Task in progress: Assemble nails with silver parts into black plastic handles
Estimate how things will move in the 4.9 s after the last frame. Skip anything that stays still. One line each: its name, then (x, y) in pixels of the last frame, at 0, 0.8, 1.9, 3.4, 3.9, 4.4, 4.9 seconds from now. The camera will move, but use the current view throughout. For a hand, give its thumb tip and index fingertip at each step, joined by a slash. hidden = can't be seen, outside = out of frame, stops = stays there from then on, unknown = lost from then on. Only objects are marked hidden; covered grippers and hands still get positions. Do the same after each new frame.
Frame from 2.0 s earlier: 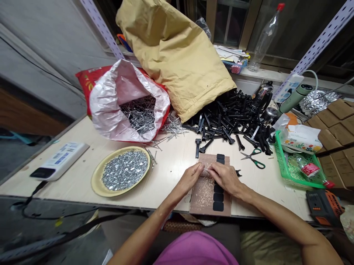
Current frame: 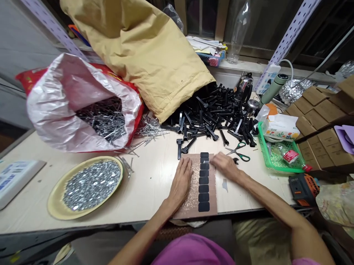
green-handled scissors: (238, 152) (238, 152) (238, 152) (200, 174) (201, 180) (204, 176) (205, 181)
black plastic handle with nail: (233, 160) (229, 177) (202, 192) (168, 215) (172, 214) (176, 213) (172, 215)
left hand: (192, 172)/(193, 159) (190, 171)/(192, 160) (194, 167)/(198, 168) (189, 176)/(190, 171) (191, 176)/(191, 171) (194, 176)/(192, 176) (195, 178)/(194, 175)
right hand: (211, 166)/(210, 169) (207, 185)/(207, 189) (200, 169)/(199, 172) (201, 181)/(199, 169) (197, 190)/(198, 179) (208, 185)/(203, 174) (204, 192)/(202, 179)

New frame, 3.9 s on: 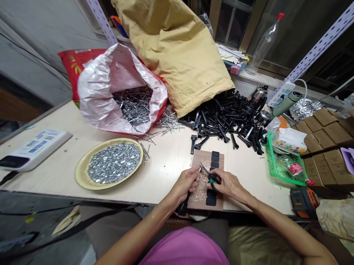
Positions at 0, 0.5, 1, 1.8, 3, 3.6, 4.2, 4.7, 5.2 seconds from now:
green-handled scissors: (211, 177) (214, 174) (215, 178) (240, 172) (243, 172) stops
black plastic handle with nail: (184, 202) (189, 202) (186, 203) (188, 199) (169, 196) (209, 189) hidden hidden hidden
left hand: (205, 171)/(203, 167) (209, 172)/(205, 171) (210, 173)/(206, 171) (208, 169)/(208, 168) (200, 176)/(204, 180) (206, 165)/(209, 166) (202, 171)/(205, 160) stops
right hand: (208, 185)/(208, 175) (217, 183)/(214, 171) (214, 187)/(213, 176) (243, 179)/(241, 168) (205, 172)/(204, 174) (203, 171)/(198, 176) (223, 169)/(222, 174) (224, 170)/(222, 177) (220, 185)/(221, 191)

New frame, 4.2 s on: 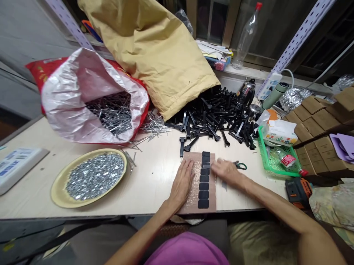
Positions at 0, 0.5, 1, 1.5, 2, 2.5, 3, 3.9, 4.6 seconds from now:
green-handled scissors: (239, 166) (239, 166) (239, 166) (239, 166) (233, 170) (234, 173) (236, 176) (217, 187) (209, 180)
black plastic handle with nail: hidden hidden hidden (206, 188) (167, 211) (178, 206) (187, 202) (189, 210) hidden
left hand: (193, 173)/(195, 161) (192, 172)/(193, 160) (191, 171)/(192, 160) (195, 173)/(198, 175) (184, 173)/(189, 168) (197, 171)/(199, 167) (199, 177)/(204, 170) (208, 179)/(208, 178) (205, 174)/(203, 175)
right hand: (214, 168)/(214, 174) (215, 169)/(214, 176) (211, 185)/(213, 191) (192, 176)/(196, 180) (238, 173)/(235, 171) (245, 184)/(231, 173) (247, 180)/(234, 171) (220, 187)/(213, 175) (214, 187)/(207, 174)

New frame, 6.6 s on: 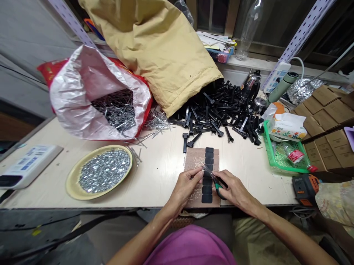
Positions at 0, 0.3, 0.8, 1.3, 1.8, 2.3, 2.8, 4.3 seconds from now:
green-handled scissors: (215, 180) (214, 179) (217, 181) (215, 180) (239, 166) stops
black plastic handle with nail: hidden hidden hidden hidden (187, 193) (173, 200) (159, 208) (247, 171)
black plastic handle with nail: (185, 142) (185, 142) (185, 142) (185, 142) (185, 142) (185, 142) (185, 142) (180, 135)
left hand: (207, 171)/(206, 167) (208, 170)/(207, 168) (208, 172)/(205, 167) (207, 170)/(205, 168) (203, 166)/(204, 166) (203, 173)/(205, 175) (200, 172)/(199, 178) (160, 161)/(164, 159)
right hand: (217, 187)/(208, 173) (219, 185)/(209, 172) (216, 187)/(209, 174) (216, 188)/(210, 175) (245, 174)/(238, 162) (207, 169)/(205, 172) (202, 168)/(202, 172) (179, 138)/(181, 136)

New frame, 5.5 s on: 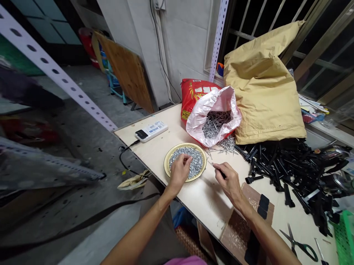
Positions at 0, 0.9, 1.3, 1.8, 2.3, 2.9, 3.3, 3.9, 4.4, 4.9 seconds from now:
black plastic handle with nail: (221, 172) (225, 181) (237, 191) (239, 196) (241, 198) (251, 209) (281, 217) (280, 225) outside hidden
left hand: (194, 158)/(191, 161) (220, 174)/(215, 172) (230, 184)/(227, 181) (233, 189)/(231, 186) (236, 191)/(233, 188) (241, 197)/(238, 193) (246, 219)/(247, 200) (238, 216)/(247, 202) (236, 214)/(246, 202) (234, 214)/(246, 202)
right hand: (216, 169)/(208, 165) (223, 182)/(217, 176) (233, 189)/(229, 189) (235, 192)/(230, 193) (237, 196)/(231, 193) (243, 205)/(237, 200) (277, 209)/(272, 210) (271, 224)/(262, 227) (270, 263)/outside outside

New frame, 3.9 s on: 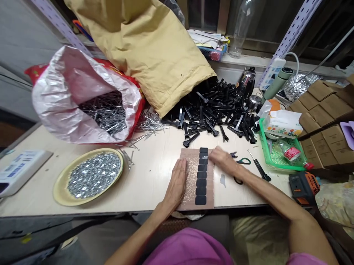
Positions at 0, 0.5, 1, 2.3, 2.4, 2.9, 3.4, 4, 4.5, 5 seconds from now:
black plastic handle with nail: (211, 157) (207, 186) hidden hidden hidden hidden hidden hidden hidden hidden
black plastic handle: (191, 140) (191, 140) (191, 140) (186, 140) (184, 130) hidden hidden hidden hidden hidden
bunch of black plastic handles: hidden hidden hidden (159, 140) (154, 141) (143, 144) (149, 142) (141, 145) (151, 144) (153, 141)
left hand: (184, 173)/(185, 158) (182, 174)/(186, 158) (180, 174)/(186, 158) (162, 138)/(168, 139) (160, 136)/(167, 136) (148, 134)/(153, 137) (157, 135)/(157, 136) (147, 136)/(146, 139) (161, 136)/(161, 139) (164, 137)/(162, 136)
right hand: (208, 161)/(206, 167) (203, 190)/(203, 195) (198, 207)/(193, 219) (188, 136)/(187, 138) (184, 135)/(183, 136) (178, 136)/(175, 136) (168, 127)/(164, 129) (168, 142)/(167, 142) (194, 130)/(191, 132) (170, 130)/(167, 133)

